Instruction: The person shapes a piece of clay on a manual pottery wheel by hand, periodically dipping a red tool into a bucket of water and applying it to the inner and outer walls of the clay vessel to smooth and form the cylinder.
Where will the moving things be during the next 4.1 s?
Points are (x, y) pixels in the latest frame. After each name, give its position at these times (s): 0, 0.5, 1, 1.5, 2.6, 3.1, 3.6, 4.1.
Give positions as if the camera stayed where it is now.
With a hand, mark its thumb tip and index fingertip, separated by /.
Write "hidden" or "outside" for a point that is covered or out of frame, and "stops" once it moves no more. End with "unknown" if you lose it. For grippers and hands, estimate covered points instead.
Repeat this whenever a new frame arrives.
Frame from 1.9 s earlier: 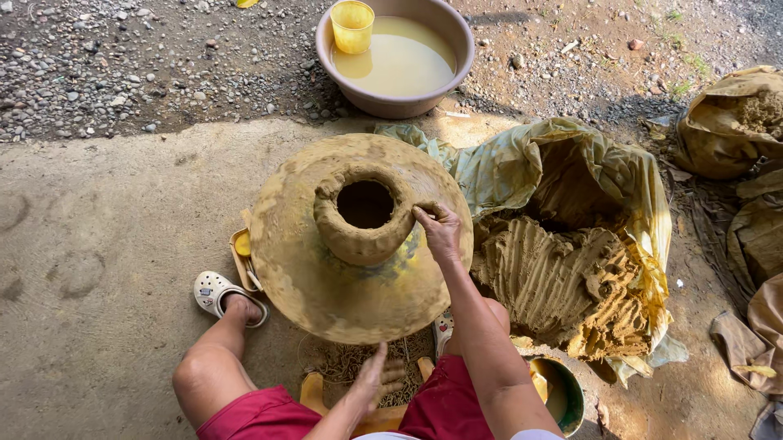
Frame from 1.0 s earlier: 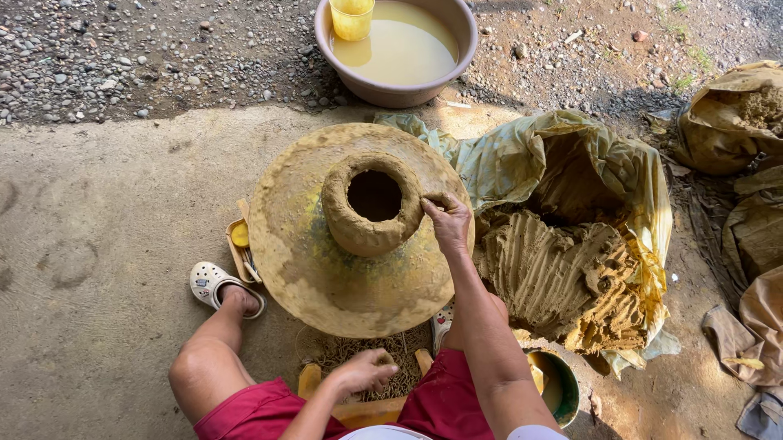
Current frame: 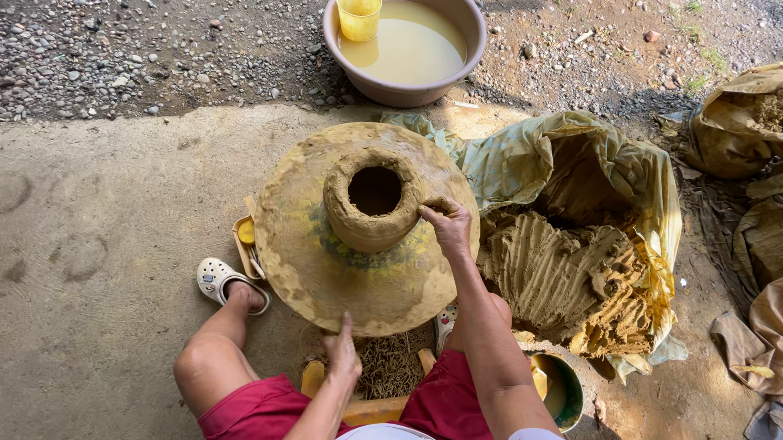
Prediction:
small lump of clay: (436, 204) (423, 237) (467, 207) (368, 189) (360, 173) (358, 194) (351, 212) (337, 210)
left hand: (349, 313)/(319, 323) (260, 259)/(246, 262) (301, 292)/(276, 289) (310, 206)/(320, 181) (302, 208)/(321, 193) (317, 214)/(327, 205) (314, 223)/(330, 206) (281, 228)/(310, 215)
right hand: (421, 209)/(423, 202) (414, 241)/(412, 237) (451, 211)/(451, 196) (358, 197)/(356, 185) (350, 179)/(351, 176) (349, 204)/(351, 197) (360, 216)/(359, 223) (338, 237)/(340, 230)

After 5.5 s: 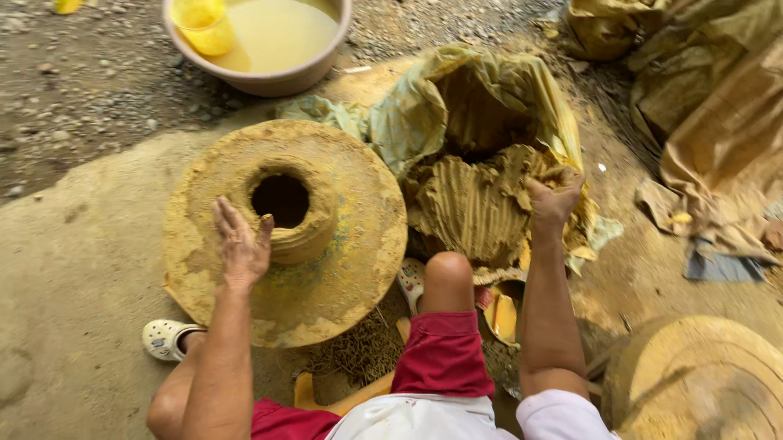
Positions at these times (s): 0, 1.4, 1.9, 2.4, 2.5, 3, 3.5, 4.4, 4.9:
round pottery wheel: (285, 232) (285, 232) (285, 232) (285, 232) (285, 232) (332, 284) (298, 251) (297, 246) (287, 246)
clay vessel: (285, 209) (285, 209) (285, 209) (285, 209) (285, 209) (338, 259) (290, 224) (291, 221) (299, 219)
left hand: (271, 216)/(220, 195) (295, 195)/(259, 129) unknown
right hand: (533, 179)/(557, 168) (469, 208)/(488, 188) (493, 316)/(492, 312) (483, 307)/(484, 308) (483, 304)/(483, 304) (451, 284)/(439, 257) (265, 198)/(262, 153) (309, 186)/(309, 160) (311, 185)/(314, 154)

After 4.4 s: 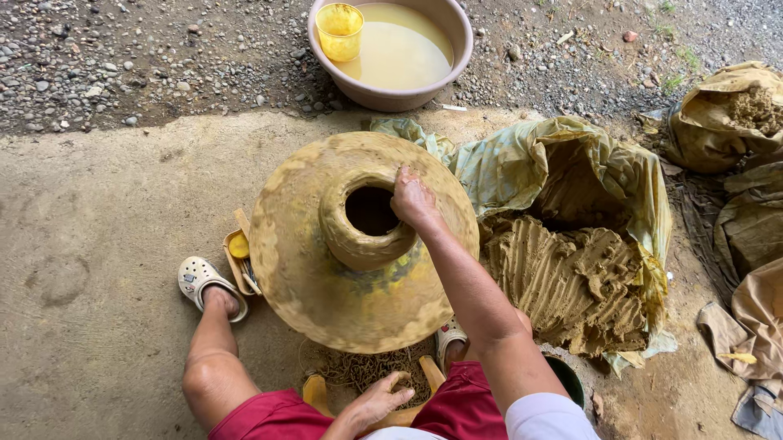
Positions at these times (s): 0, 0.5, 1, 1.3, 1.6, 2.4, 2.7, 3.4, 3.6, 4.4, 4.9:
left hand: (413, 390)/(408, 376) (287, 266)/(264, 260) (275, 283)/(244, 293) (302, 294)/(283, 321) (420, 367)/(410, 364) (271, 250)/(239, 261) (418, 361)/(414, 361) (430, 383)/(424, 373) (422, 385)/(417, 370) (299, 286)/(271, 309) (280, 288)/(260, 299)
right hand: (402, 193)/(408, 169) (403, 191)/(414, 164) (407, 189)/(413, 160) (409, 184)/(413, 160) (406, 184)/(409, 160) (408, 178)/(410, 147) (408, 182)/(412, 149) (404, 182)/(400, 148) (404, 179)/(398, 143) (404, 178)/(402, 144) (405, 186)/(402, 150)

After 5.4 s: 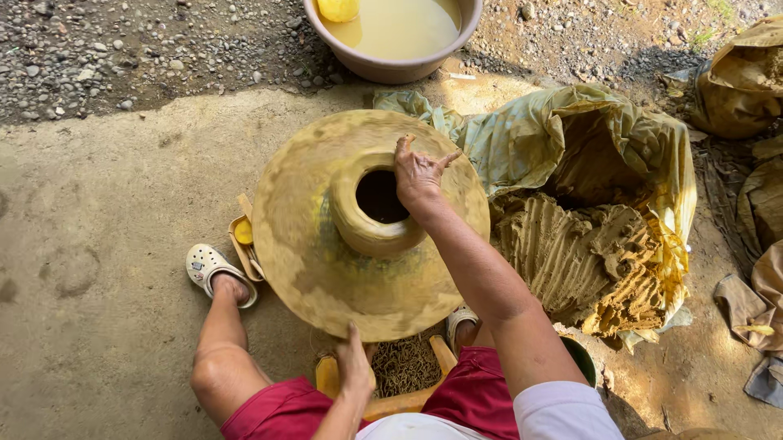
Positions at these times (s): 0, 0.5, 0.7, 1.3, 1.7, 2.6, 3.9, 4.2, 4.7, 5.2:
red cloth strip: hidden hidden hidden hidden hidden (517, 328) (517, 328) (522, 326) (531, 323) (558, 367)
left hand: (337, 313)/(310, 327) (291, 284)/(278, 294) (394, 335)/(389, 335) (419, 356)/(416, 346) (418, 354)/(414, 345) (384, 357)/(378, 343) (391, 369)/(384, 350) (377, 368)/(368, 351) (374, 361)/(363, 343) (390, 363)/(378, 344)
right hand: (411, 175)/(412, 137) (412, 176)/(419, 136) (406, 186)/(424, 148) (401, 191)/(440, 162) (403, 187)/(438, 169) (549, 359)/(544, 353) (519, 398)/(527, 387) (512, 324)/(515, 318) (538, 341)/(533, 331) (574, 368)/(575, 354)

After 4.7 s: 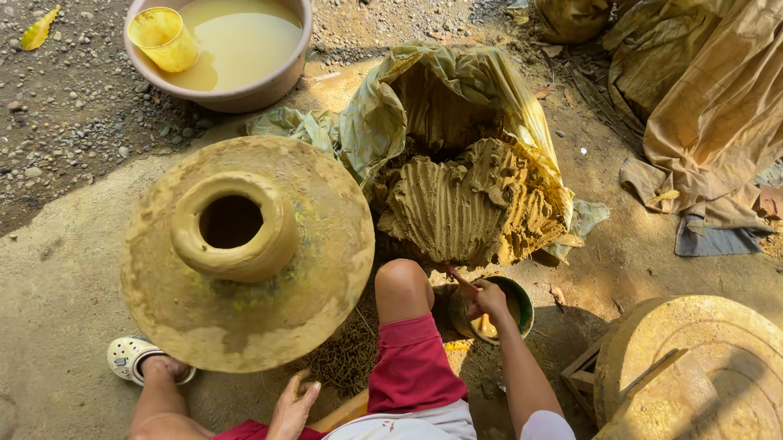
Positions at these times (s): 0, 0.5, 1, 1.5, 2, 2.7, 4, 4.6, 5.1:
red cloth strip: (462, 281) (491, 313) (506, 301) hidden hidden hidden (527, 325) (567, 298) (528, 295)
left hand: (319, 381)/(309, 367) (335, 376)/(324, 362) (338, 379)/(326, 362) (325, 390)/(313, 369) (339, 389)/(325, 369) (337, 389)/(326, 370) (523, 321)/(529, 312) (549, 293)/(561, 283) (562, 250)/(561, 243)
right hand: (474, 295)/(469, 287) (504, 308)/(505, 293) (507, 306)/(513, 289) (458, 311)/(456, 309) (459, 305)/(462, 305) (457, 294)/(459, 300) (503, 324)/(514, 324) (480, 319)/(479, 304) (495, 345)/(486, 325)

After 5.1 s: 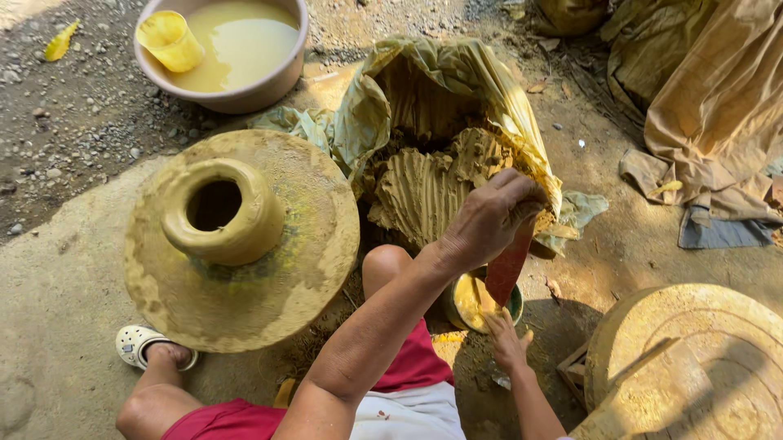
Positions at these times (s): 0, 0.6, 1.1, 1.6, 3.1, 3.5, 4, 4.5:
round pottery wheel: (241, 240) (241, 240) (266, 235) (263, 229) (295, 238) (293, 233) (287, 231) (261, 233)
clay vessel: (223, 211) (223, 211) (265, 209) (261, 201) (274, 211) (274, 211) (273, 207) (268, 205)
red cloth strip: (509, 259) (526, 185) (350, 54) (204, 142) (255, 145) (255, 142) (254, 138) (249, 134)
left hand: (542, 215)/(542, 208) (362, 258)/(350, 237) (226, 327)/(205, 340) (232, 323)/(207, 341) (310, 324)/(328, 333) (366, 326)/(366, 319) (365, 335)/(366, 326) (190, 274)/(200, 275)
right hand: (491, 328)/(483, 308) (533, 172)/(530, 156) outside (202, 79)/(192, 57) (266, 174)/(264, 162) (267, 172)/(266, 160) (266, 171)/(265, 157) (261, 169)/(261, 152)

